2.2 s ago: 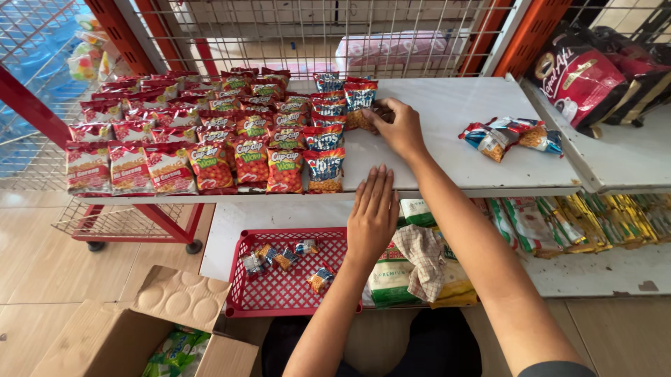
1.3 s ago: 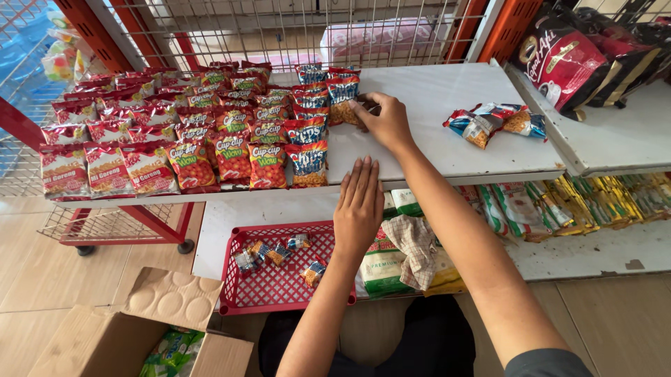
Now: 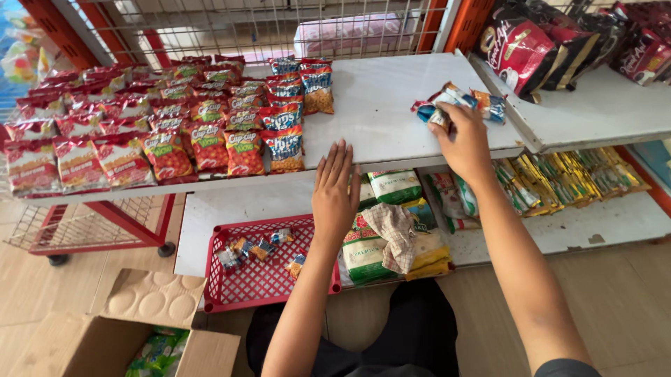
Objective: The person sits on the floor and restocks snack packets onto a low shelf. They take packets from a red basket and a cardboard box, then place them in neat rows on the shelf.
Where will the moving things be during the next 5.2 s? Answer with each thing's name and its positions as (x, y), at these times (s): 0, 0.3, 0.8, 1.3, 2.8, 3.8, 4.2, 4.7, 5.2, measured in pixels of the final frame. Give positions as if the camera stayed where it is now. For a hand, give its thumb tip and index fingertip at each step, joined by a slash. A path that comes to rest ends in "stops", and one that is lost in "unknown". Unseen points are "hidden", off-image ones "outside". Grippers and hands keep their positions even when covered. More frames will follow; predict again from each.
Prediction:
blue and red Chips packet: (447, 109) (389, 159) (380, 164) (326, 104) (318, 99) (322, 95) stops
blue and red Chips packet: (428, 109) (428, 109) (428, 109) (428, 109) (428, 109) (428, 109) (459, 100) (400, 191) (378, 199)
left hand: (357, 170)/(350, 147) (380, 171)/(359, 136) (366, 173)/(351, 146) (348, 180)/(340, 156) (347, 178)/(343, 155) (343, 177)/(343, 154) (352, 173)/(347, 151) (381, 198)/(382, 187) (369, 210)/(362, 185)
right hand: (430, 127)/(439, 104) (415, 162)/(402, 149) (394, 179)/(391, 159) (331, 112)/(341, 104) (324, 105)/(333, 85) (408, 96)/(426, 75) (452, 112)/(461, 102) (400, 171)/(395, 167) (391, 163)/(385, 161)

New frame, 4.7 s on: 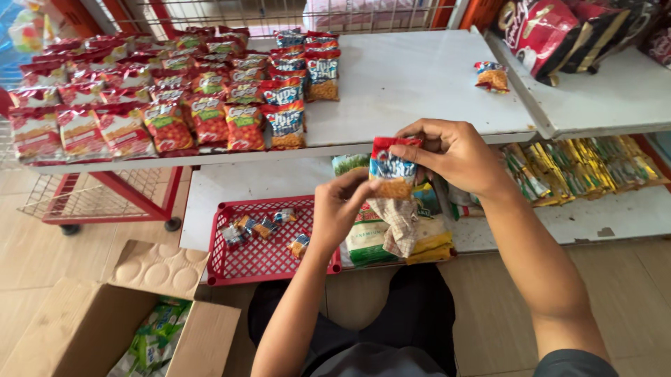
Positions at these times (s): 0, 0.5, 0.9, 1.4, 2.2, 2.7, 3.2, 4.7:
blue and red Chips packet: (393, 168) (379, 171) (363, 118) (332, 86) (324, 87) stops
blue and red Chips packet: (491, 76) (491, 76) (491, 76) (491, 76) (491, 76) (491, 76) (377, 140) (328, 110)
left hand: (378, 179)/(381, 168) (366, 191)/(360, 165) (344, 166)/(325, 139) (338, 170)/(334, 148) (331, 159)/(333, 146) (330, 160)/(334, 144) (341, 162)/(338, 147) (322, 206)/(321, 192)
right hand: (399, 152)/(394, 147) (390, 143)/(385, 141) (376, 141)/(376, 125) (340, 102)/(350, 90) (345, 89)/(347, 87) (466, 74)/(485, 57) (376, 170)/(387, 117) (334, 117)/(349, 93)

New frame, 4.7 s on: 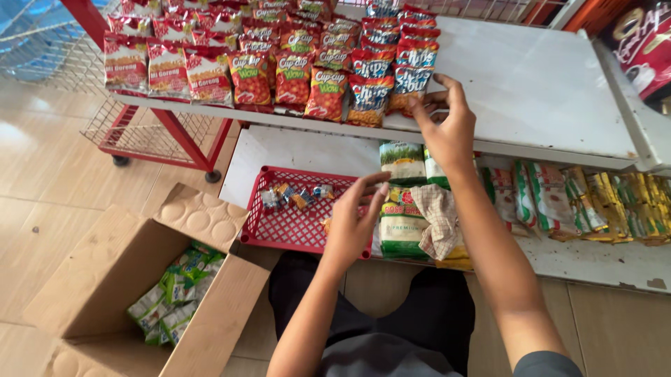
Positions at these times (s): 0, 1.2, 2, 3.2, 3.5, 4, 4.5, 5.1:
blue and red Chips packet: hidden (339, 233) (357, 239) (468, 127) (452, 104) (413, 110) (408, 110) (406, 113)
blue and red Chips packet: (302, 200) (302, 200) (302, 197) (336, 189) (364, 196) (356, 206) (362, 211) (358, 215)
blue and red Chips packet: (285, 193) (285, 193) (283, 193) (313, 171) (342, 176) (335, 188) (339, 192) (338, 198)
left hand: (387, 189)/(387, 174) (310, 263)/(300, 247) (312, 204)/(297, 186) (343, 207)/(327, 181) (367, 215)/(356, 182) (362, 223)/(345, 193) (367, 228)/(351, 197) (363, 234)/(348, 202)
right hand: (413, 99)/(434, 77) (333, 239)/(339, 214) (347, 245)/(358, 221) (458, 152)/(519, 113) (445, 128)/(483, 76) (410, 129)/(446, 70) (401, 130)/(424, 76) (425, 112)/(445, 84)

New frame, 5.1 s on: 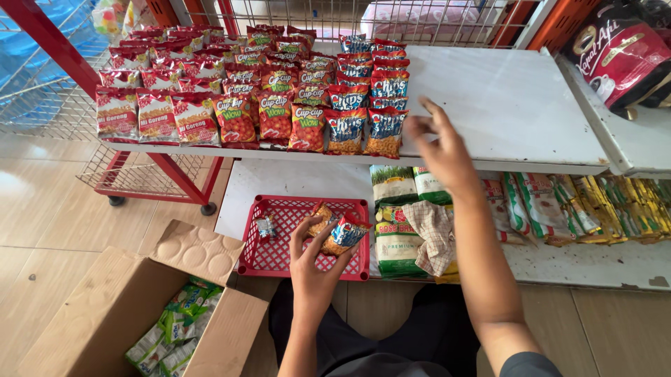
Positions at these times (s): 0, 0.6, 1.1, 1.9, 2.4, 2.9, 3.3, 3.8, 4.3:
blue and red Chips packet: (344, 235) (392, 205) (401, 181) (404, 174) (401, 173) (388, 177) (333, 209) (253, 256) (261, 270)
blue and red Chips packet: (321, 220) (366, 183) (376, 162) (378, 157) (378, 155) (363, 159) (295, 200) (206, 271) (224, 269)
left hand: (351, 252)/(334, 222) (395, 227)/(382, 190) (405, 202)/(392, 167) (409, 195)/(392, 162) (406, 193)/(391, 162) (394, 199)/(377, 163) (353, 228)/(319, 198) (263, 299)/(181, 266) (236, 266)/(241, 249)
right hand: (401, 130)/(419, 102) (406, 136)/(409, 129) (407, 134)/(409, 127) (414, 124)/(418, 99) (418, 102)/(418, 81) (439, 74)/(454, 47) (350, 210)/(339, 169) (277, 245)/(267, 235) (280, 264)/(265, 242)

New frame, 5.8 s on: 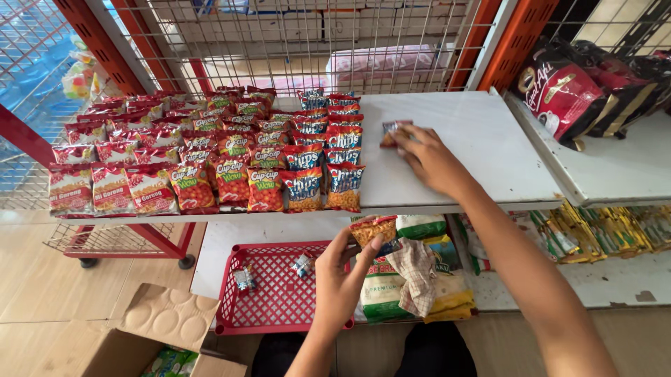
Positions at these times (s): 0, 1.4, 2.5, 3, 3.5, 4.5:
blue and red Chips packet: (395, 133) (371, 103) (371, 103) (371, 103) (371, 103) hidden
blue and red Chips packet: (375, 235) (363, 218) (399, 101) (397, 108) (377, 113) hidden
left hand: (379, 242)/(374, 228) (366, 232)/(339, 198) (349, 244)/(344, 220) (422, 216)/(419, 187) (418, 213)/(405, 185) (386, 270)/(391, 245)
right hand: (402, 154)/(392, 134) (382, 236)/(370, 201) (409, 98)/(410, 86) (404, 109)/(408, 88) (375, 109)/(377, 95) (405, 214)/(401, 207)

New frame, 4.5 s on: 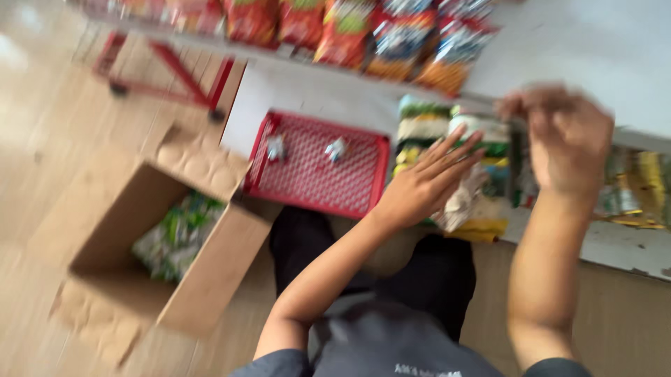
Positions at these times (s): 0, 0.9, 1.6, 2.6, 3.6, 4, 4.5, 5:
blue and red Chips packet: (335, 151) (335, 151) (332, 169) (414, 171) outside outside outside outside
blue and red Chips packet: (276, 149) (266, 150) (279, 169) (378, 181) (425, 160) (441, 166) (433, 143) (624, 8)
left hand: (453, 180)/(475, 154) (291, 170)/(288, 146) (300, 181)/(288, 173) (370, 195)/(368, 167) (400, 171)/(406, 139) (412, 175)/(420, 145) (410, 166)/(409, 124) (404, 183)/(397, 136)
right hand: (530, 118)/(523, 109) (331, 191)/(333, 171) (333, 177)/(335, 168) (421, 198)/(438, 156) outside outside (534, 24)/outside (583, 32)/outside

